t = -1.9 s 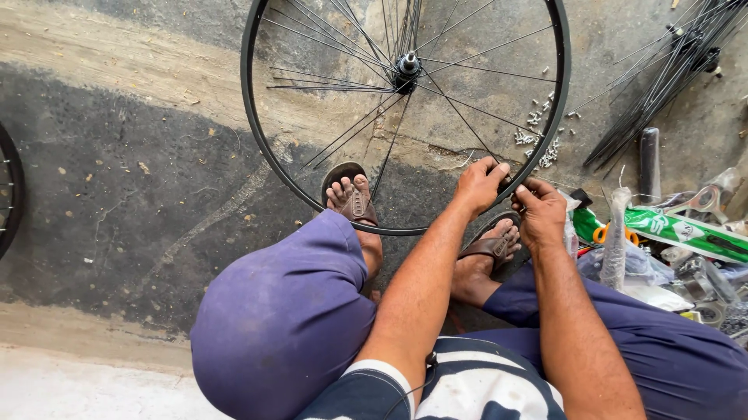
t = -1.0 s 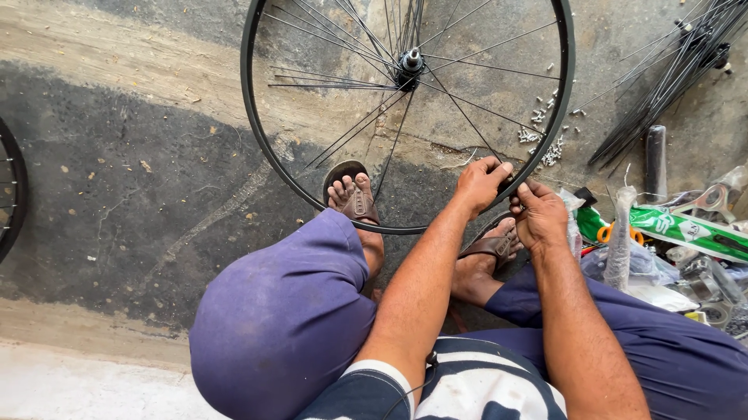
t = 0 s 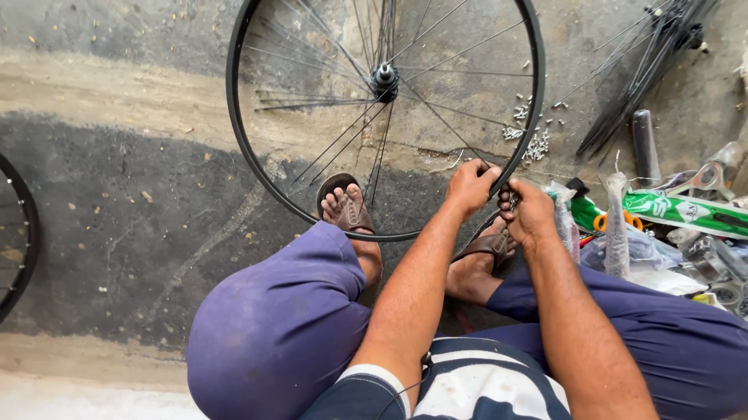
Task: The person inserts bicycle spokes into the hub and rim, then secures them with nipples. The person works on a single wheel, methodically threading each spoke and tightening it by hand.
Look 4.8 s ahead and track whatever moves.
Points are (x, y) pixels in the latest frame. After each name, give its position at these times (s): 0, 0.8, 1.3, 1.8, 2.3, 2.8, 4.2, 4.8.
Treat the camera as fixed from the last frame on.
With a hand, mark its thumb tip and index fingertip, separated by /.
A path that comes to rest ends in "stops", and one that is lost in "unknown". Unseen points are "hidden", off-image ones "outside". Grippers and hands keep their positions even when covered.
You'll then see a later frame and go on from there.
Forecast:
black bicycle wheel with spokes: (385, 82) (377, 84) (373, 84) (374, 82) (380, 82) (378, 80) (376, 91) (365, 96)
left hand: (497, 169)/(493, 173) (492, 164)/(478, 171) (484, 165)/(479, 173) (490, 164)/(483, 169) (496, 163)/(490, 167) (486, 154)/(484, 170) (424, 103)/(386, 64) (352, 129)/(348, 121)
right hand: (511, 183)/(507, 185) (506, 182)/(499, 173) (500, 186)/(494, 174) (506, 180)/(501, 180) (503, 174)/(496, 174) (499, 172)/(492, 169) (496, 168)/(490, 167) (498, 136)/(495, 139)

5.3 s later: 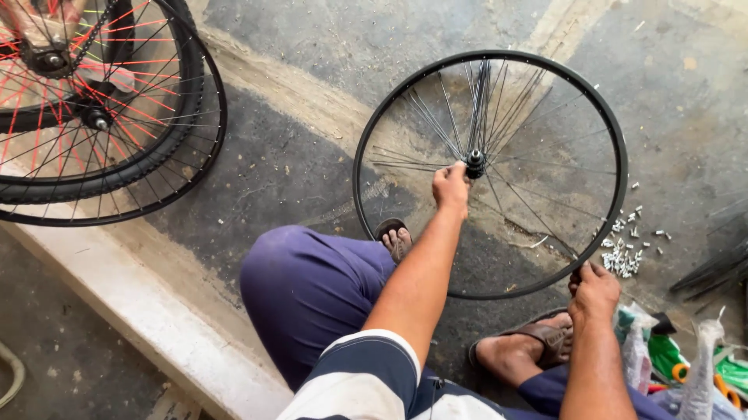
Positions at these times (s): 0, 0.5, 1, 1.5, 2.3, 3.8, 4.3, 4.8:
black bicycle wheel with spokes: (477, 165) (474, 172) (470, 165) (476, 165) (489, 173) (476, 163) stops
left hand: (462, 157)/(459, 162) (450, 162)/(449, 160) (496, 228)/(493, 241) (553, 260)/(552, 268) (577, 272)/(573, 280) (566, 268)/(559, 270) (565, 263)/(559, 268) (555, 264)/(553, 270)
right hand: (584, 255)/(579, 256) (585, 263)/(582, 263) (580, 253)/(574, 254) (616, 262)/(615, 269) (590, 299)/(593, 293) (565, 284)/(570, 276) (574, 291)/(572, 284) (568, 282)/(567, 275)

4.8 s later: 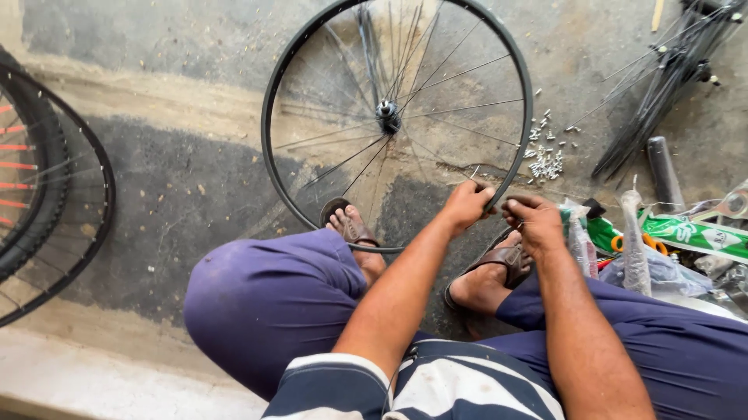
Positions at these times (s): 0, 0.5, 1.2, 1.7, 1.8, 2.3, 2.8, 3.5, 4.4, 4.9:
black bicycle wheel with spokes: (389, 117) (384, 118) (383, 119) (384, 117) (386, 117) (409, 114) (420, 113) (414, 114) (405, 113) (401, 112)
handful of silver spoke nipples: (519, 225) hidden hidden hidden hidden (549, 230) hidden hidden hidden hidden
left hand: (494, 188)/(494, 194) (482, 185)/(483, 197) (481, 186)/(478, 200) (437, 185)/(418, 172) (448, 196)/(442, 195) (516, 184)/(514, 188) (531, 185)/(527, 190) (523, 187)/(520, 191) (512, 183)/(509, 186) (506, 187)/(494, 184)
right hand: (509, 200)/(507, 194) (489, 193)/(483, 183) (489, 197)/(486, 188) (498, 192)/(494, 187) (501, 189)/(499, 183) (544, 211)/(543, 203) (542, 207)/(545, 200) (533, 209)/(535, 201) (522, 203)/(524, 194) (517, 196)/(516, 188)

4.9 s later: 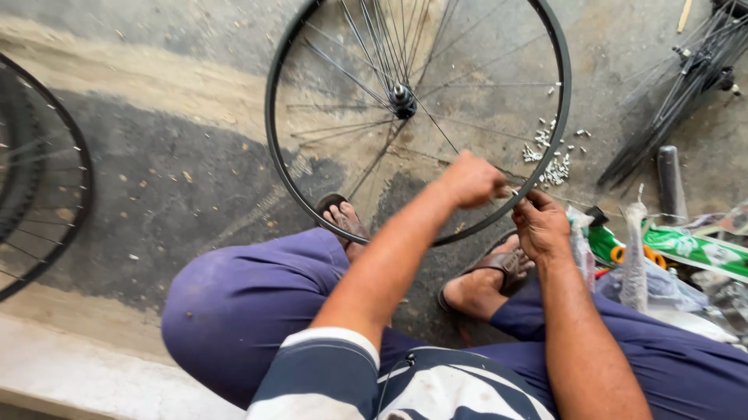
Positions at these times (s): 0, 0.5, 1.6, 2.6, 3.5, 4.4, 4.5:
black bicycle wheel with spokes: (403, 103) (404, 107) (407, 118) (403, 118) (393, 107) stops
left hand: (509, 190)/(497, 185) (506, 193)/(502, 181) (341, 30)/(334, 16) (291, 46)/(283, 30) (488, 191)/(491, 188) (478, 186)/(495, 192) (476, 186)/(494, 193)
right hand: (518, 199)/(518, 190) (516, 195)/(515, 196) (513, 199)/(505, 186) (514, 207)/(508, 196) (501, 199)/(496, 190) (494, 201)/(491, 193) (493, 201)/(490, 193)

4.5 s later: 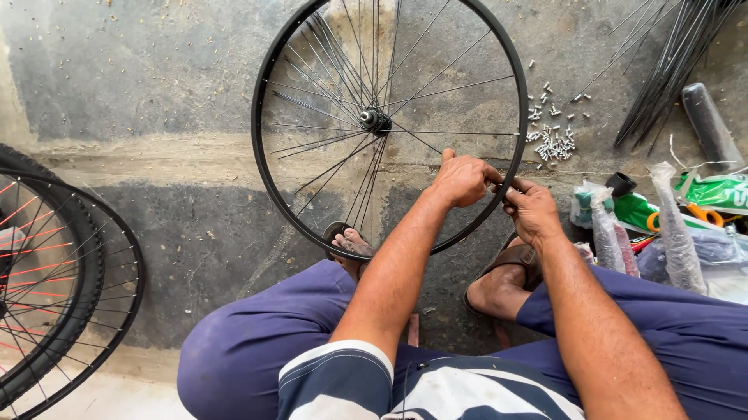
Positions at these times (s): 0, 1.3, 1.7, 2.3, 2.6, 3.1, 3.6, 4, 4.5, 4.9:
black bicycle wheel with spokes: (376, 121) (390, 115) (389, 116) (390, 116) (388, 116) (385, 118) (385, 115) (351, 122) (360, 119) (361, 119)
handful of silver spoke nipples: hidden (531, 193) (530, 193) (534, 197) (533, 199) (520, 206) (517, 196) (487, 194) (499, 189) (501, 188)
left hand: (478, 180)/(500, 182) (514, 174)/(512, 168) (514, 169)/(511, 162) (518, 174)/(516, 167) (516, 173)/(512, 174) (508, 179)/(503, 178) (375, 157)/(357, 136) (369, 158)/(364, 157) (379, 170)/(370, 163) (382, 151)/(362, 130)
right hand: (505, 188)/(501, 180) (514, 175)/(510, 160) (515, 178)/(508, 164) (527, 187)/(520, 171) (525, 187)/(519, 172) (533, 178)/(515, 185) (513, 169)/(502, 183) (481, 165)/(473, 182) (490, 159)/(485, 174) (491, 161)/(485, 176)

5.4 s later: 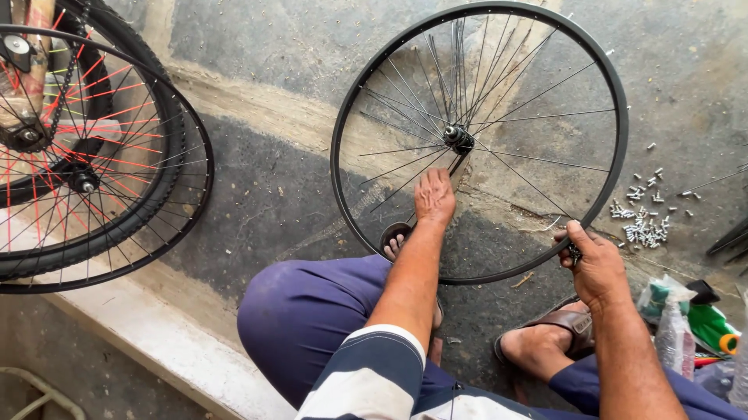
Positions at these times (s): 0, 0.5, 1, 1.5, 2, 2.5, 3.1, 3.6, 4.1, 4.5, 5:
black bicycle wheel with spokes: (459, 140) (448, 138) (450, 140) (467, 152) (475, 156) (478, 160) (472, 151) (472, 152) (485, 154) stops
handful of silver spoke nipples: (573, 253) (550, 253) (552, 258) (574, 255) (580, 273) (588, 283) (578, 270) (625, 313) (632, 303) (633, 298) hidden
left hand: (445, 178)/(443, 168) (451, 190)/(445, 181) (498, 176)/(492, 166) (474, 199)/(471, 202) (462, 163)/(466, 170) (446, 154)/(449, 152) (533, 236)/(531, 246) (549, 246)/(547, 251) (590, 250)/(588, 258) stops
right hand: (573, 223)/(560, 236) (548, 224)/(538, 237) (545, 235)/(542, 239) (570, 227)/(568, 237) (570, 248)/(577, 253) (578, 256)/(582, 261) (590, 239)/(574, 245) (618, 284)/(612, 275) (640, 284)/(631, 271) (644, 285)/(640, 277) (609, 280)/(612, 272)

